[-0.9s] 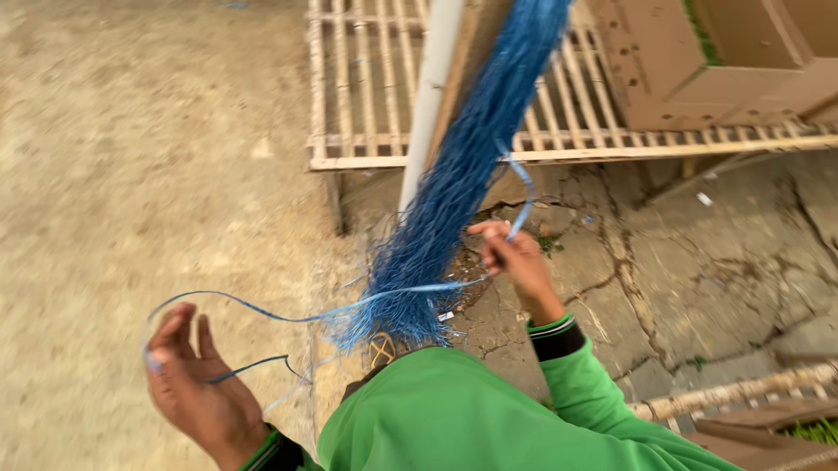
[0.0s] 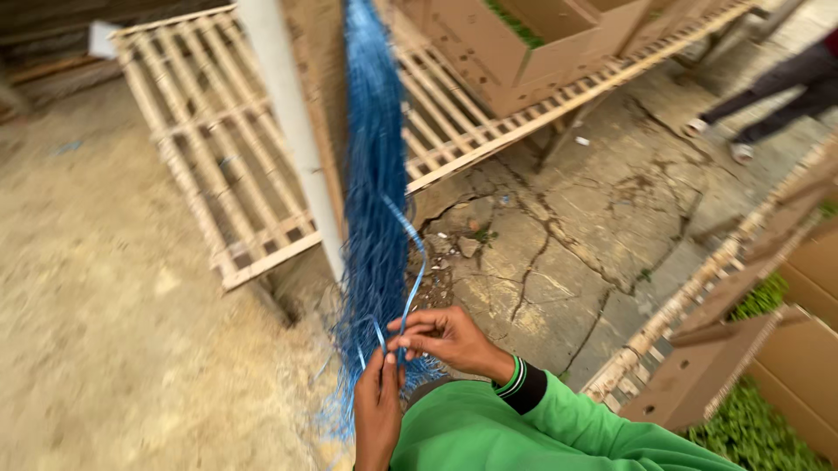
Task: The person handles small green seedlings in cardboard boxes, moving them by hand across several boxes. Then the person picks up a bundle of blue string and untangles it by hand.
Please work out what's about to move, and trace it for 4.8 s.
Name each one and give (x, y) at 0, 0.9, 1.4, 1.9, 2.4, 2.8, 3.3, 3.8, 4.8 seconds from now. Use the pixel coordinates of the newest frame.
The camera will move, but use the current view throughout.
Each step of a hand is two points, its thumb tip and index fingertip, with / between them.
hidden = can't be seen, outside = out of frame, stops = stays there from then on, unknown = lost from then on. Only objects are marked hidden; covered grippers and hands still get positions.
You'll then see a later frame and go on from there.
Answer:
single strand of blue plastic string: (403, 321) (395, 303) (382, 307) (373, 319) (298, 348) (320, 346) (298, 352) (300, 358) (386, 334)
left hand: (391, 355)/(402, 343) (386, 357)/(387, 353) (380, 351)/(376, 346) (358, 342)/(351, 332) (356, 343)/(357, 331) (380, 355)/(363, 324) (362, 352)/(370, 330) (364, 359)/(366, 340) (353, 367)/(371, 357)
right hand: (403, 339)/(389, 327) (399, 339)/(393, 335) (394, 346)/(384, 332) (385, 351)/(379, 358) (387, 348)/(383, 350) (395, 335)/(391, 338) (390, 345)/(385, 347) (383, 369)/(371, 361) (384, 349)/(363, 331)

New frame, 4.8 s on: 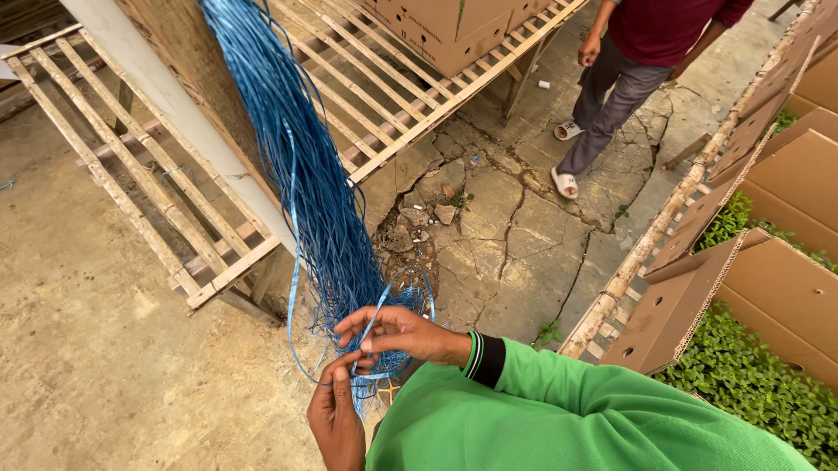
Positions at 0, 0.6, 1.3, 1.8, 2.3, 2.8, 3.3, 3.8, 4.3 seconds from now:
single strand of blue plastic string: (367, 330) (359, 380) (331, 329) (361, 315) (392, 290) (377, 294) (376, 316) (355, 268) (384, 257)
left hand: (339, 368)/(358, 353) (329, 368)/(342, 351) (335, 366)/(335, 356) (362, 358)/(364, 356) (339, 362)/(347, 355) (347, 365)/(358, 365) (360, 364)/(364, 362) (361, 355)/(366, 357) (322, 370)/(329, 371)
right hand: (364, 346)/(342, 331) (371, 371)/(369, 396) (365, 352)/(351, 342) (365, 344)/(357, 345) (418, 225)/(403, 215) (402, 241)/(398, 246) (382, 301)/(377, 314) (388, 305)/(371, 310) (443, 166)/(434, 176)

